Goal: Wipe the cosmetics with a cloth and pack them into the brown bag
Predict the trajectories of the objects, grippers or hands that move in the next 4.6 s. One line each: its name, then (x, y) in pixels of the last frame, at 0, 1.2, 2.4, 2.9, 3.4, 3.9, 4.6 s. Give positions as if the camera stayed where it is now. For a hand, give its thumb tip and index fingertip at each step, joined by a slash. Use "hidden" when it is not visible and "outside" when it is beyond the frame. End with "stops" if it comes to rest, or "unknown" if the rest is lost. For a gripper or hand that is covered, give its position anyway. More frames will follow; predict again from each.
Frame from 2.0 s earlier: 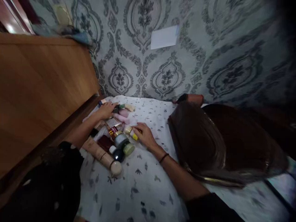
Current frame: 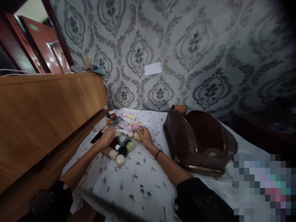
large beige cosmetic tube: (110, 152) (110, 152) (110, 152) (110, 152) (110, 152) (103, 143) (105, 131)
left hand: (116, 131)/(118, 131) (127, 118)/(127, 117) (125, 115)/(126, 115) unknown
right hand: (138, 129)/(138, 127) (136, 131)/(135, 125) (138, 129)/(138, 126) (137, 129)/(136, 127) (123, 143)/(124, 134) (123, 139)/(124, 132) (118, 130)/(119, 128)

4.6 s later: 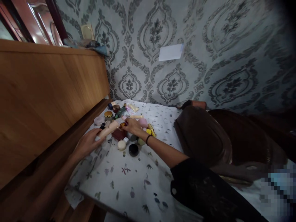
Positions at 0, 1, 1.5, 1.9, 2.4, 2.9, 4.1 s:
red jar with rose-gold lid: (116, 108) (117, 107) (118, 107) (124, 131) (124, 125) (117, 117) (122, 137)
large beige cosmetic tube: (110, 128) (126, 114) stops
small amber jar: (123, 125) (144, 117) (134, 114) stops
left hand: (104, 137)/(103, 132) (120, 110)/(120, 105) (119, 110)/(118, 104) (123, 135)/(125, 126) (125, 130)/(125, 121) (120, 122)/(116, 114) (126, 144)/(123, 131)
right hand: (123, 126)/(124, 123) (142, 123)/(143, 117) (141, 112)/(140, 110) (141, 125)/(142, 120) (140, 117)/(140, 114) (132, 136)/(135, 125) (127, 148)/(128, 130)

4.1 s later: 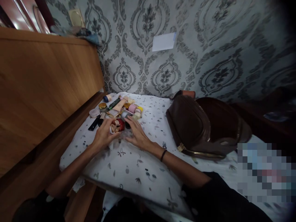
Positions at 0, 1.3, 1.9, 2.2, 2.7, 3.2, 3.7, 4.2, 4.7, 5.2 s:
red jar with rose-gold lid: (117, 126) (145, 140) (145, 140) (149, 140) (150, 143) (145, 142) (144, 142) (144, 143) (148, 142) (144, 140)
white wiping cloth: hidden (113, 136) (112, 136) (140, 138) (145, 141) (138, 135) (137, 136) (140, 141) (141, 144) (136, 136)
left hand: (121, 131)/(118, 120) (110, 145)/(116, 138) (110, 139)/(113, 136) (136, 138)/(139, 136) (147, 143)/(148, 129) (141, 130)/(139, 129) (142, 128)/(139, 135) (147, 145)/(146, 134) (147, 143)/(149, 137) (145, 142)/(136, 139)
right hand: (123, 136)/(123, 119) (142, 146)/(142, 133) (142, 147)/(145, 132) (143, 147)/(145, 137) (144, 146)/(145, 135) (140, 149)/(142, 132) (140, 149)/(141, 135) (141, 148)/(141, 136) stops

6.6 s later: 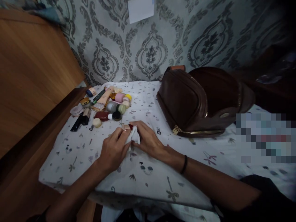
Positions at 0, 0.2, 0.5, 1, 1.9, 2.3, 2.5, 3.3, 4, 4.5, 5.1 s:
red jar with rose-gold lid: (129, 129) (134, 134) (131, 132) (135, 131) (131, 131) (132, 134) (138, 133) (132, 130) (132, 129) (130, 131) (136, 129)
white wiping cloth: (134, 136) (127, 128) (120, 121) (129, 129) (118, 129) (124, 128) (131, 139) (120, 139) (133, 143) (118, 133) (118, 131)
left hand: (128, 138)/(131, 130) (128, 127)/(126, 131) (124, 120)/(121, 122) (119, 130)/(132, 125) (116, 133)/(120, 123) (119, 131)/(127, 126) (124, 134)/(134, 140) (123, 139)/(120, 135) (125, 143)/(134, 139) (112, 136)/(117, 136) (114, 133)/(121, 122)
right hand: (131, 139)/(128, 127) (129, 141)/(127, 128) (128, 140)/(127, 125) (129, 137)/(130, 123) (128, 139)/(125, 120) (127, 142)/(124, 124) (129, 140)/(125, 122) (127, 139)/(129, 123) (129, 138)/(128, 123) (128, 139)/(126, 121) (131, 134)/(129, 120)

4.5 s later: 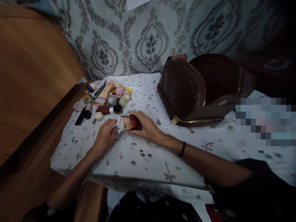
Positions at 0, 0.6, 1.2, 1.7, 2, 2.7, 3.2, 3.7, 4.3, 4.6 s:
red jar with rose-gold lid: (131, 123) (136, 121) (138, 121) (137, 121) (134, 124) (134, 123) (137, 119) (137, 121) (139, 118) (139, 119)
white wiping cloth: (119, 125) (119, 123) (134, 119) (130, 118) (126, 120) (124, 122) (129, 125) (127, 124) (130, 130) (130, 130)
left hand: (114, 128)/(119, 128) (115, 125)/(121, 115) (130, 126)/(134, 117) (127, 121)/(131, 121) (125, 121)/(125, 123) (125, 120)/(126, 119) (128, 126)/(130, 126) (129, 123)/(129, 122) (131, 127)/(132, 126) (131, 126)/(132, 126)
right hand: (129, 130)/(126, 114) (131, 125)/(130, 113) (135, 118)/(136, 108) (134, 118)/(135, 111) (132, 122)/(132, 113) (132, 122)/(131, 114) (135, 116)/(132, 112) (133, 121)/(131, 114) (138, 113)/(134, 109) (137, 114)/(134, 111)

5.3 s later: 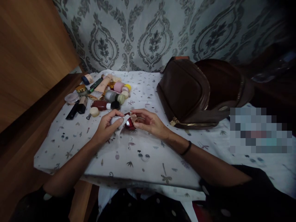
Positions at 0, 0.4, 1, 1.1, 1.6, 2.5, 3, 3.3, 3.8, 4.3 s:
red jar with rose-gold lid: (132, 121) (131, 124) (132, 120) (133, 120) (132, 122) (131, 125) (130, 126) (131, 126) (129, 127) (128, 131)
right hand: (134, 124)/(129, 112) (130, 133)/(128, 108) (131, 127)/(129, 116) (130, 129)/(129, 116) (130, 131)/(128, 114) (129, 132)/(128, 118) (129, 134)/(126, 118) (129, 132)/(128, 117) (130, 135)/(126, 119) (131, 139)/(124, 122)

